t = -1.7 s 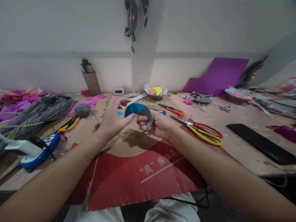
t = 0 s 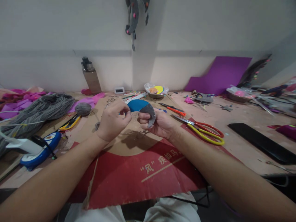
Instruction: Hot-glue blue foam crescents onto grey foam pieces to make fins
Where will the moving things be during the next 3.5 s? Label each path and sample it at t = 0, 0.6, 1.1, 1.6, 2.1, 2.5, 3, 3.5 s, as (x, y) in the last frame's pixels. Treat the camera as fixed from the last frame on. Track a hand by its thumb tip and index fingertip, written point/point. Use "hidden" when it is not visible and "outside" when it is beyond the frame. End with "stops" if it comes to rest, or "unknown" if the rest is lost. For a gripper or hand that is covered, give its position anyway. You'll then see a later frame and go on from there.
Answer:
blue foam crescent partly wrapped in grey yarn: (142, 106) (140, 109) (139, 115) (138, 108) (134, 110) (126, 103) (95, 87) (80, 83)
left hand: (128, 112)/(128, 115) (136, 111)/(134, 102) (137, 113)/(135, 113) (133, 106)/(134, 110) (137, 113)/(132, 116) (128, 106)/(126, 108) (103, 92)/(99, 94) (90, 87)/(83, 91)
right hand: (142, 113)/(148, 113) (140, 113)/(142, 115) (139, 113)/(143, 115) (142, 112)/(145, 114) (141, 114)/(143, 114) (139, 117)/(140, 112) (142, 125)/(138, 130) (153, 127)/(150, 130)

